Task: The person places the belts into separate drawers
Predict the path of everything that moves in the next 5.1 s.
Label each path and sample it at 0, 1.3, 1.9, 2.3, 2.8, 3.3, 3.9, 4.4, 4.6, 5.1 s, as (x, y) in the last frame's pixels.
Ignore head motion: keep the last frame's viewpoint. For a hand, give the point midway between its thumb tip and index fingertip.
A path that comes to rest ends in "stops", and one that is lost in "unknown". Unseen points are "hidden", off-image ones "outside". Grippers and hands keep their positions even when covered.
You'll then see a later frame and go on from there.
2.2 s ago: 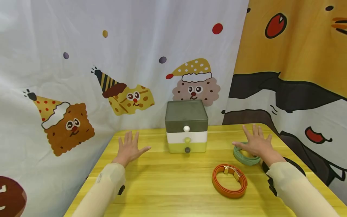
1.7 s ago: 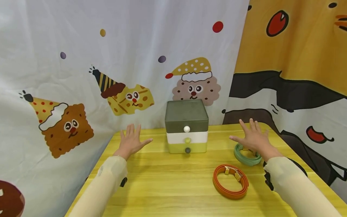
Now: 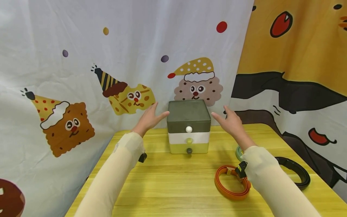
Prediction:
left hand: (164, 106) (169, 110) (171, 112) (171, 114) stops
right hand: (221, 109) (201, 117) (194, 125) (192, 129) (190, 130) (189, 129) (189, 129) (189, 131) (190, 132) (190, 134)

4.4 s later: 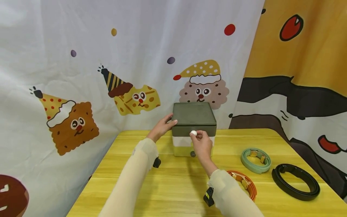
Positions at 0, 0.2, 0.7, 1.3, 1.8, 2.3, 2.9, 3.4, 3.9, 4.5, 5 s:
dark green drawer with white knob: (194, 131) (194, 132) (194, 133) (195, 134) (195, 135) (195, 137) stops
right hand: (194, 133) (194, 134) (195, 137) (195, 140) (196, 143) (196, 146) (196, 148) (195, 150) (195, 152) (200, 154) (212, 158)

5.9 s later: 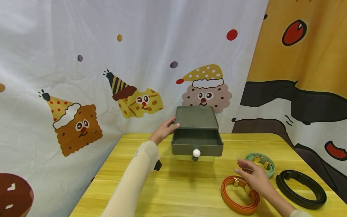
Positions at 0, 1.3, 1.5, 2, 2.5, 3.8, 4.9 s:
coiled orange belt: (240, 195) (240, 195) (241, 194) (239, 192) (236, 183) (240, 155) (235, 127)
right hand: (237, 165) (252, 193) (252, 197) (250, 198) (247, 195) (249, 166) (250, 137)

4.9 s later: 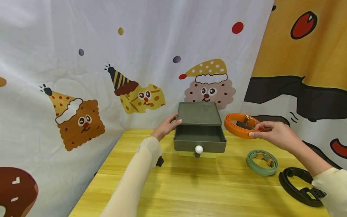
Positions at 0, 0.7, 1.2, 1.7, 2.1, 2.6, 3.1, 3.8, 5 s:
coiled orange belt: (242, 125) (227, 122) (215, 126) (206, 130) (202, 132) (199, 133) stops
right hand: (254, 134) (240, 130) (228, 132) (220, 135) (215, 136) (212, 137) (209, 137) (205, 135) (204, 129)

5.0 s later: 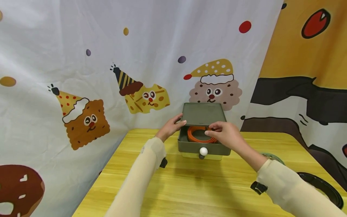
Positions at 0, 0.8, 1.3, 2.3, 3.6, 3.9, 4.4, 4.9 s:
dark green drawer with white knob: (204, 145) (204, 145) (204, 145) (204, 145) (204, 136) (204, 134) (203, 132) (203, 130)
right hand: (208, 131) (206, 137) (206, 148) (205, 153) (204, 141) (204, 138) (204, 136) (204, 134)

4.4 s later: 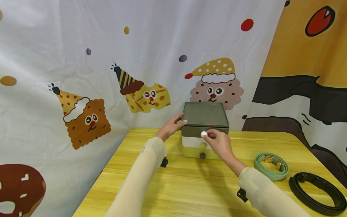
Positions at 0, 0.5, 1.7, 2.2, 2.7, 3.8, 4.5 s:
right hand: (205, 135) (205, 134) (207, 140) (205, 144) (204, 145) (204, 151) (203, 157)

